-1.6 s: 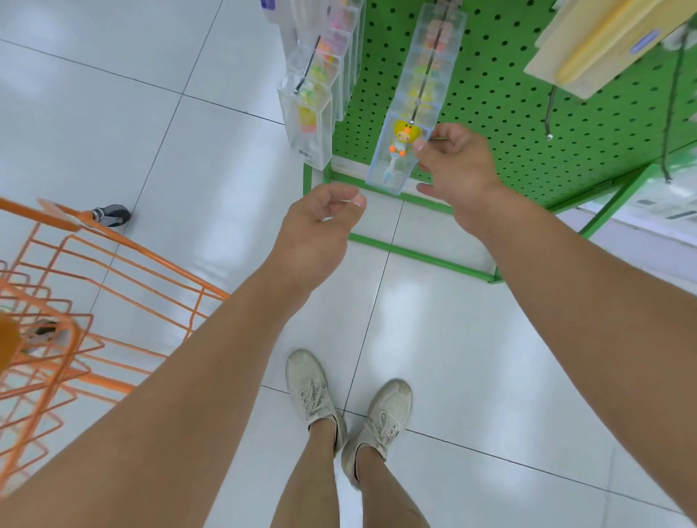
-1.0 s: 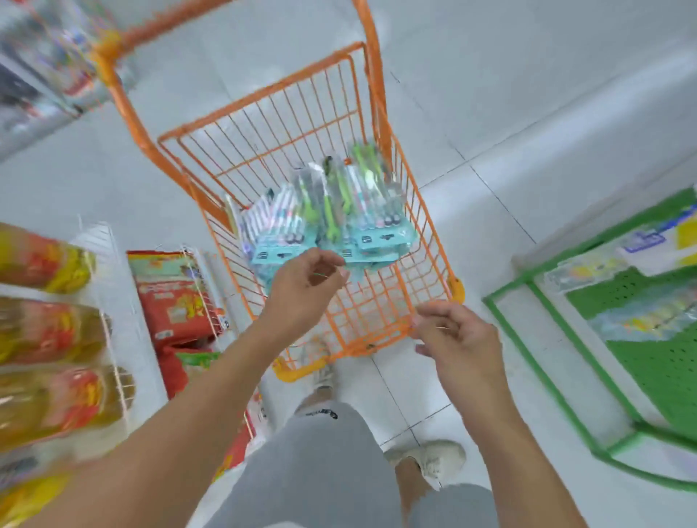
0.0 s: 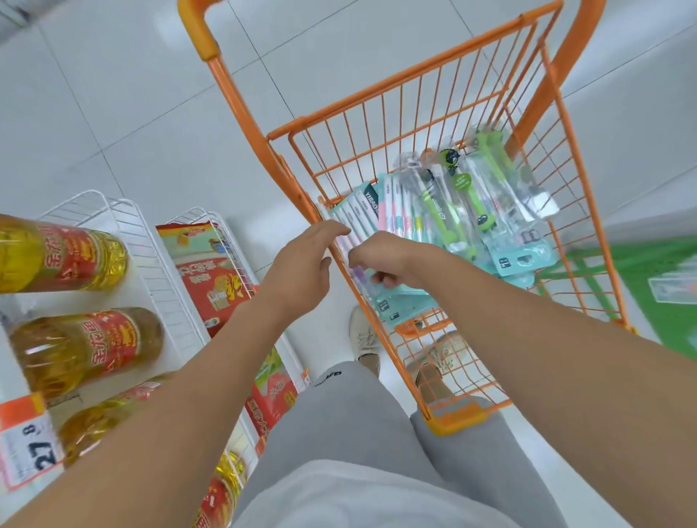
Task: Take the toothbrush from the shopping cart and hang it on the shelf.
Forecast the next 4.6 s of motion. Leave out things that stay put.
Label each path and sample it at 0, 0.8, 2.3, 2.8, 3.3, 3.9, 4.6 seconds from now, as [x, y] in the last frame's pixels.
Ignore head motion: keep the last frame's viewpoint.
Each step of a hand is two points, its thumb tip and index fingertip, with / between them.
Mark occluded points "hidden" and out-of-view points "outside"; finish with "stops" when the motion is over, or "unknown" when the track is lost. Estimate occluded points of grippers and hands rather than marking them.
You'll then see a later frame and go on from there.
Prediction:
white and yellow twin toothbrush pack: [342, 248] [502, 296] outside outside outside stops
left hand: [324, 260]/[344, 230] [619, 324]/[587, 290] outside outside outside [634, 336]/[625, 333] [482, 221]/[415, 231]
right hand: [356, 265]/[362, 267] [637, 245]/[619, 186] outside outside outside outside [488, 253]/[514, 227]

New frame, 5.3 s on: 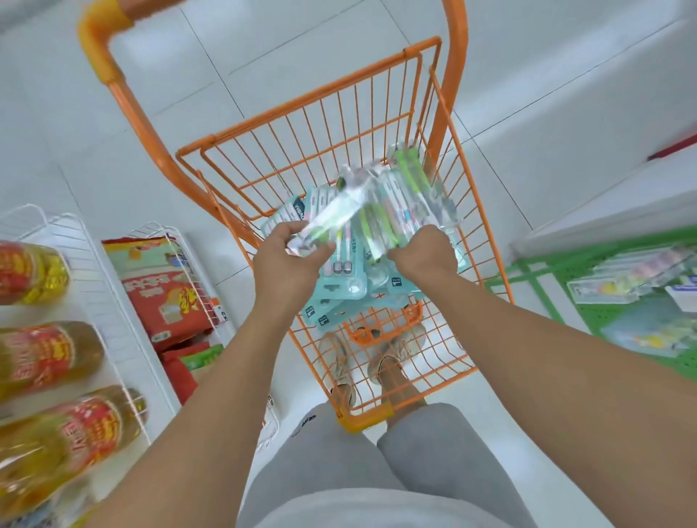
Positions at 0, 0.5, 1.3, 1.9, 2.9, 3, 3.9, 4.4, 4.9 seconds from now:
green toothbrush in clear box: [378, 223] [476, 284] [681, 514] [670, 441] outside outside outside outside outside
green toothbrush in clear box: [335, 214] [383, 196] [604, 451] [615, 397] [619, 392] [626, 390] [643, 383] [619, 395] [652, 421]
left hand: [330, 239]/[309, 226] [408, 160]/[395, 145] outside [688, 440]/outside [686, 431]/[695, 406] [696, 431]/outside outside [682, 430]/[671, 401] [696, 428]/outside
right hand: [393, 248]/[413, 254] [509, 288]/[565, 257] outside outside outside outside outside outside [674, 427]/[683, 422]

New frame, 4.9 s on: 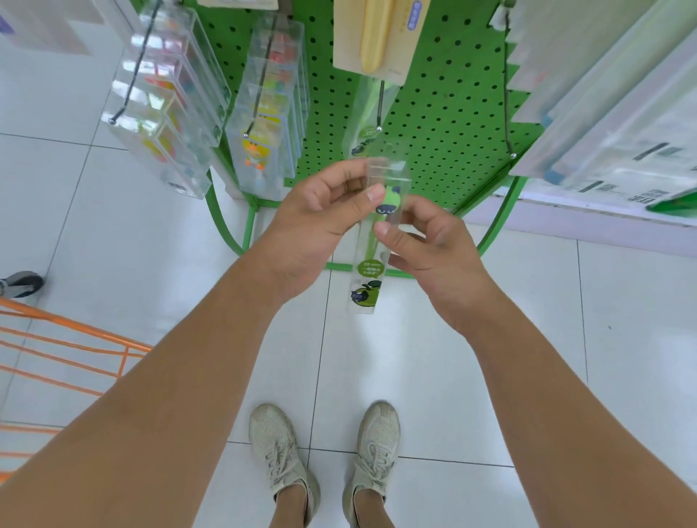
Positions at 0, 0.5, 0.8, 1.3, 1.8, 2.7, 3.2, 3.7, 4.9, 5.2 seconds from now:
green toothbrush in clear box: [376, 240] [375, 222] [369, 176] [374, 111] stops
green toothbrush in clear box: hidden hidden hidden hidden hidden outside hidden hidden [269, 310] [324, 283]
green toothbrush in clear box: hidden hidden hidden hidden hidden outside hidden hidden [158, 337] [274, 296]
left hand: [379, 197]/[383, 174] [371, 177]/[372, 152] [355, 152]/[347, 141] [311, 207]/[317, 205] unknown
right hand: [372, 225]/[374, 206] [370, 206]/[369, 183] [367, 159]/[378, 149] [389, 164]/[392, 169] unknown

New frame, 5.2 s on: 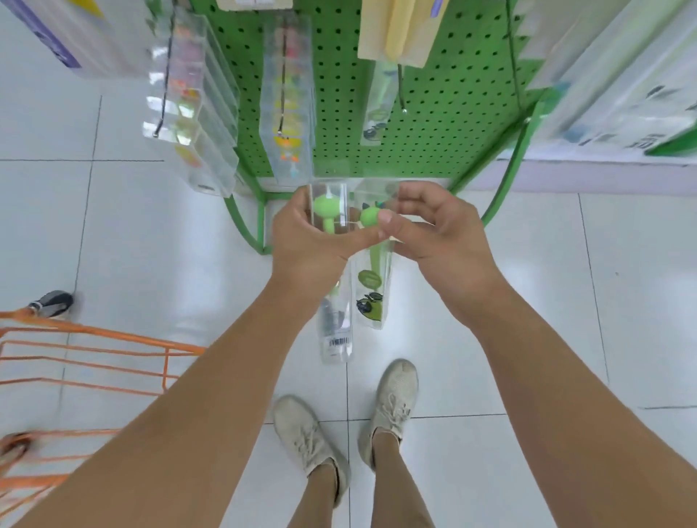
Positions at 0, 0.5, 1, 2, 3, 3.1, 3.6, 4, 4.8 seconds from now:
green toothbrush in clear box: [374, 256] [386, 210] [393, 212] [393, 115] [400, 102] [400, 102] [400, 102] [400, 102] hidden
green toothbrush in clear box: [333, 272] [342, 226] [354, 216] [370, 214] [399, 203] [402, 203] [400, 192] [395, 116] hidden
left hand: [388, 232]/[344, 204] [380, 177]/[347, 169] [401, 177]/[366, 155] [385, 169]/[383, 161] [404, 173]/[393, 141] [405, 180]/[400, 147] [400, 159]/[395, 138] [370, 192]/[382, 186] unknown
right hand: [382, 214]/[390, 193] [406, 166]/[410, 128] [412, 151]/[410, 124] [401, 89]/[407, 79] [413, 187]/[409, 160] [414, 190]/[409, 161] [411, 169]/[407, 147] [404, 126]/[405, 108] unknown

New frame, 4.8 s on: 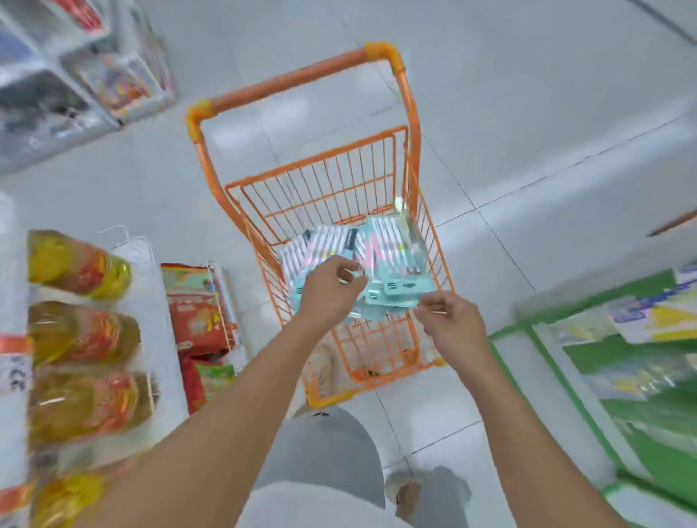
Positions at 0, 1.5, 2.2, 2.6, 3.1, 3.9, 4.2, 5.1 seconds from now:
green toothbrush in clear box: [407, 223] [406, 279] outside outside outside [620, 463] [622, 457] [664, 437]
left hand: [365, 277]/[357, 271] [425, 283]/[433, 280] outside outside outside [674, 469]/[680, 453] [674, 459]/[678, 445] [583, 398]/[588, 397]
right hand: [415, 311]/[418, 303] [478, 247]/[485, 222] outside outside outside [687, 478]/outside [688, 470]/outside [616, 433]/[612, 427]

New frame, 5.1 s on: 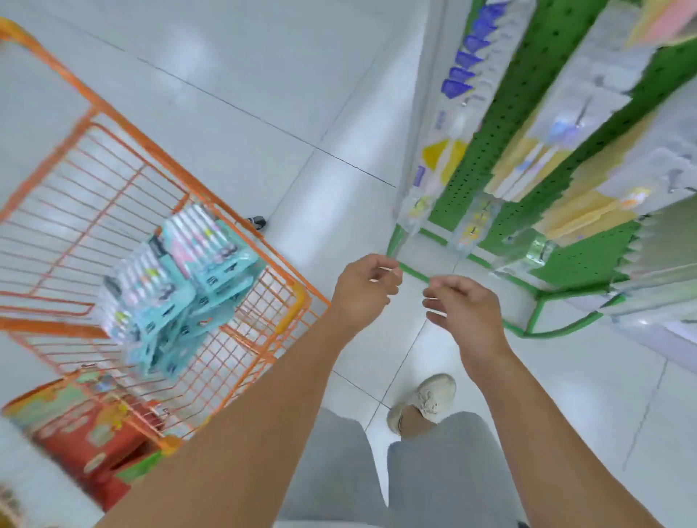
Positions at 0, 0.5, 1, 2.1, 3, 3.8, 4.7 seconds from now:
teal toothbrush multipack: [153, 285] [153, 285] [158, 276] [509, 470] [487, 510] [471, 343] [502, 320]
teal toothbrush multipack: [209, 248] [209, 248] [206, 240] outside outside [534, 373] [549, 334]
left hand: [397, 275]/[401, 271] [116, 348]/[82, 312] [125, 331]/[130, 321] [525, 462]/[539, 501] [618, 488]/outside [516, 326]/[527, 341] [558, 315]/[550, 308]
right hand: [434, 287]/[431, 283] [141, 297]/[179, 286] [185, 275]/[199, 274] outside outside [601, 354]/[585, 364] [593, 360]/[597, 353]

